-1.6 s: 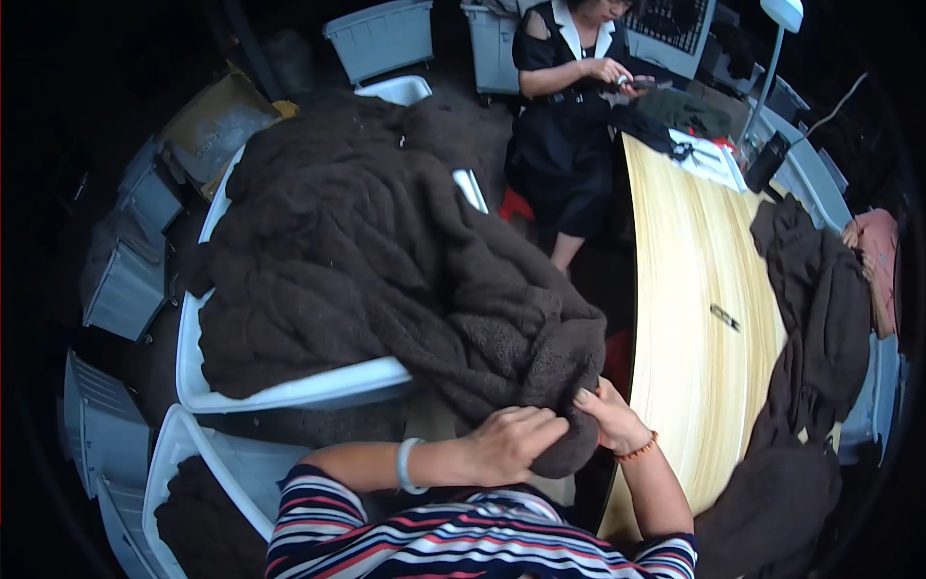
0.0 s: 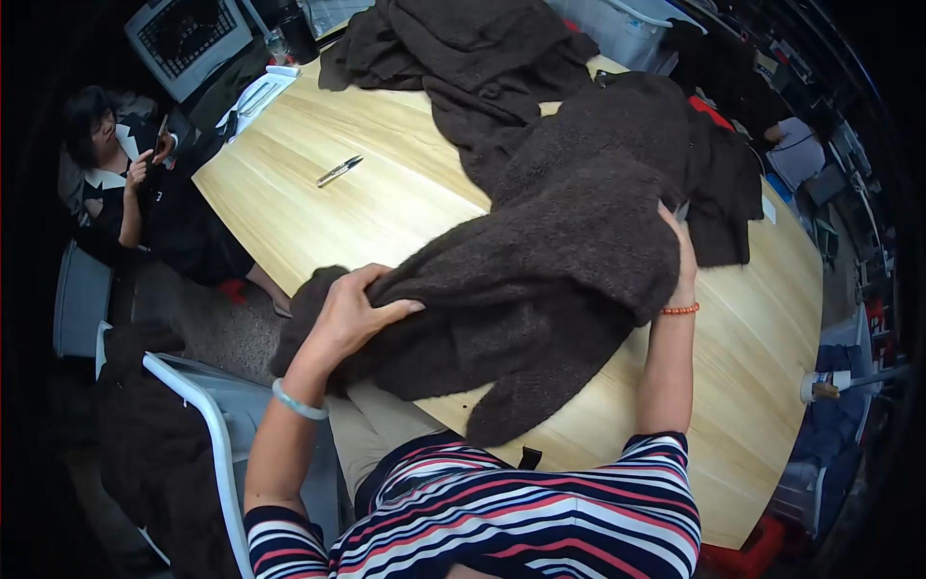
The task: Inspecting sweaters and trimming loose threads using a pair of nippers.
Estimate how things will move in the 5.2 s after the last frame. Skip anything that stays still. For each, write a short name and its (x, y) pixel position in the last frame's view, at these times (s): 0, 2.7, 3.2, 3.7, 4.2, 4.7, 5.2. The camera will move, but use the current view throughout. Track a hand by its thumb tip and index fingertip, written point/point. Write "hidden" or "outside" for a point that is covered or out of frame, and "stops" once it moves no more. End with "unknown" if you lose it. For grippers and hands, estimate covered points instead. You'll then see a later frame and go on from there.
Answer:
dark brown knit cardigan with jeweled buttons: (506, 289) (466, 314) (464, 312) (461, 303) (440, 298) (392, 325) (430, 301)
orange-handled thread nippers: (683, 211) (555, 170) (549, 205) (555, 197) (566, 180) (569, 173) (574, 161)
left hand: (412, 305)/(394, 282) (519, 367)/(506, 323) (515, 357)/(501, 312) (485, 417)/(508, 401) (433, 413)/(410, 367) (339, 425)/(342, 401) (332, 334)/(337, 306)
right hand: (660, 203)/(638, 190) (527, 180)/(533, 184) (517, 242)/(539, 195) (527, 177)/(534, 186) (544, 153)/(553, 161) (484, 223)/(468, 176) (536, 180)/(524, 172)

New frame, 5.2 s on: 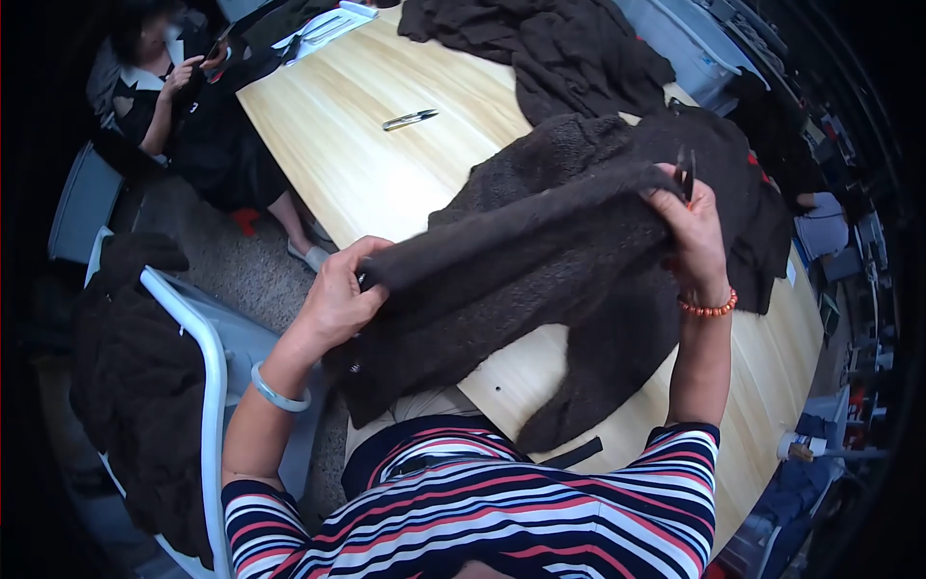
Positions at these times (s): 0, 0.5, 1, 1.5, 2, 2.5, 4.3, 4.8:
dark brown knit cardigan with jeweled buttons: (514, 275) (522, 274) (512, 263) (516, 246) (523, 246) stops
orange-handled thread nippers: (683, 182) (602, 244) (559, 225) stops
left hand: (386, 286)/(397, 256) (475, 257)/(476, 259) (448, 256)/(452, 251) (507, 248)/(501, 199) (516, 236)/(521, 194) (509, 241)/(519, 215) (505, 229)/(518, 206) (492, 247)/(506, 234)
right hand: (645, 188)/(634, 177) (585, 242)/(596, 207) (538, 234)/(541, 228) (536, 232)/(532, 231) (535, 230)/(528, 231) stops

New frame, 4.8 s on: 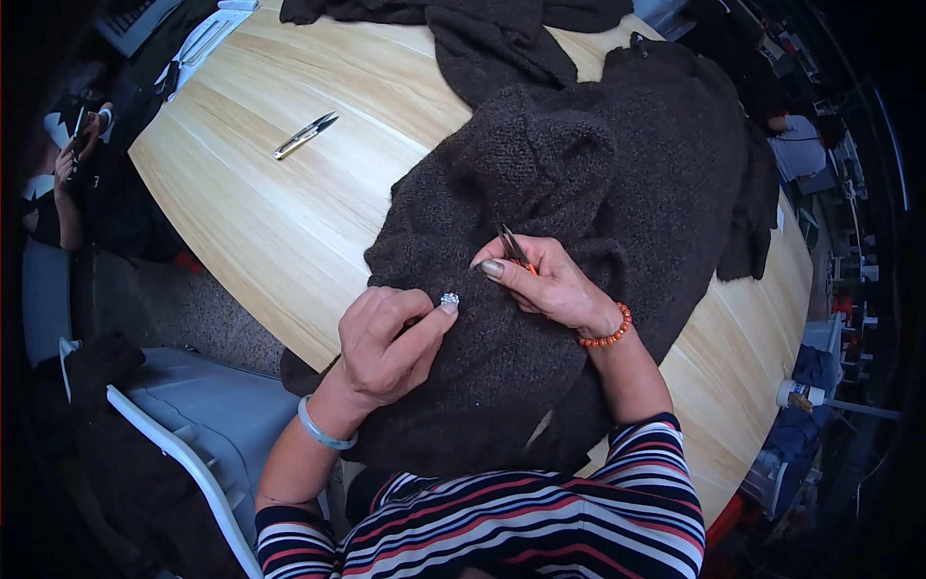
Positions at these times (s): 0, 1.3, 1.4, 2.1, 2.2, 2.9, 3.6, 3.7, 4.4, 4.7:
dark brown knit cardigan with jeweled buttons: (477, 297) (455, 312) (458, 311) (458, 317) (460, 317) (460, 315) (451, 310) (451, 312) (462, 311) (463, 311)
orange-handled thread nippers: (518, 255) (512, 315) (490, 328) (502, 313) (488, 323) (490, 301) (504, 264) (501, 291) (460, 325) (447, 335)
left hand: (438, 316)/(451, 308) (389, 329)/(402, 312) (392, 330)/(405, 313) (382, 324)/(405, 319) (383, 324)/(408, 320) (383, 326)/(408, 323) (371, 323)/(389, 313) (368, 323)/(387, 312) (373, 330)/(387, 308) (376, 335)/(392, 317)
right hand: (487, 264)/(477, 267) (467, 327)/(464, 281) (449, 343)/(444, 291) (447, 315)/(449, 298) (440, 328)/(439, 300) (447, 311)/(448, 310) (451, 287)/(450, 287) (449, 299)/(454, 288) (450, 339)/(435, 292) (442, 347)/(427, 312)

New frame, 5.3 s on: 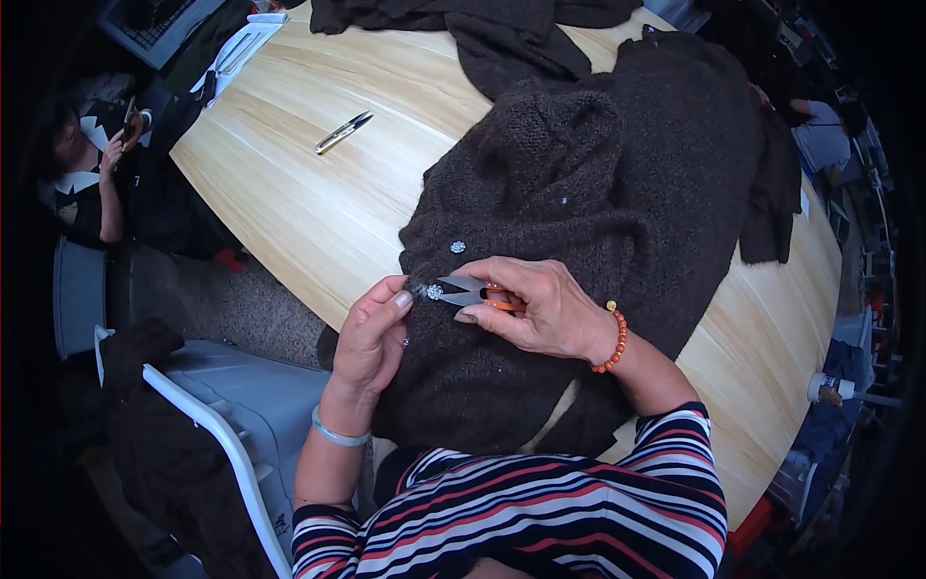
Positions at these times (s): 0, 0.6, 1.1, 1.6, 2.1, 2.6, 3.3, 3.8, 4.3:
dark brown knit cardigan with jeweled buttons: (485, 282) (482, 282) (484, 294) (473, 296) stops
orange-handled thread nippers: (483, 295) (498, 279) (501, 265) (497, 286) (437, 325) (471, 280) (498, 265) (500, 277) (440, 339)
left hand: (405, 294)/(419, 279) (412, 292)/(424, 278) (403, 347)/(407, 329) (384, 333)/(399, 317) (384, 325)/(402, 319) (381, 318)/(403, 317) (397, 359)/(409, 340) (385, 345)/(403, 329) (386, 343)/(411, 341)
right hand: (470, 318)/(463, 273) (474, 300)/(472, 243) (474, 277)/(472, 268) (457, 305)/(454, 261) (420, 336)/(412, 315) (431, 301)/(429, 281) (462, 282)/(463, 276) (455, 295)/(448, 256) (420, 355)/(402, 327)

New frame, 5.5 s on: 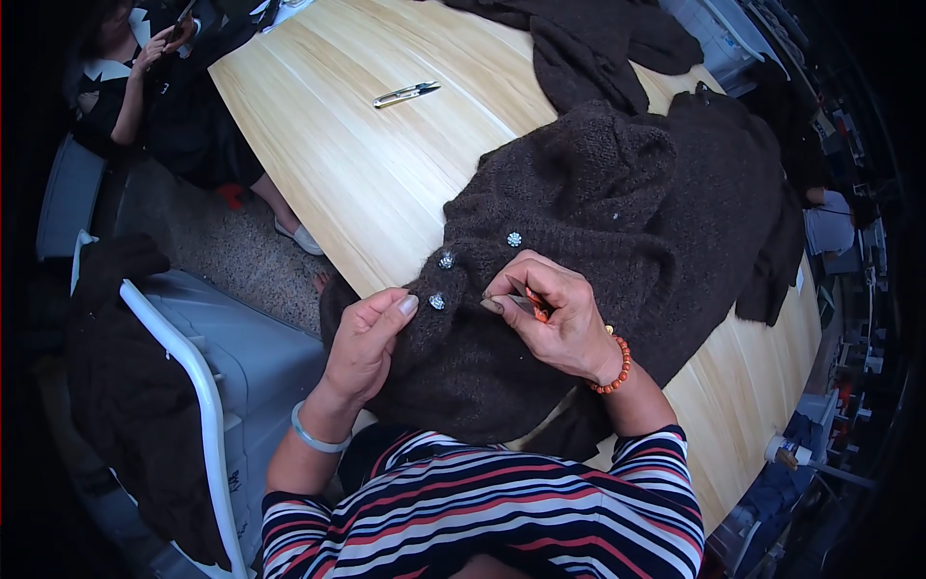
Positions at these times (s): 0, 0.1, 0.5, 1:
orange-handled thread nippers: (535, 303) (533, 303) (515, 310) (483, 318)
right hand: (501, 303)/(501, 297) (499, 306)/(499, 297) (476, 346)/(475, 289) (466, 317)/(464, 304)

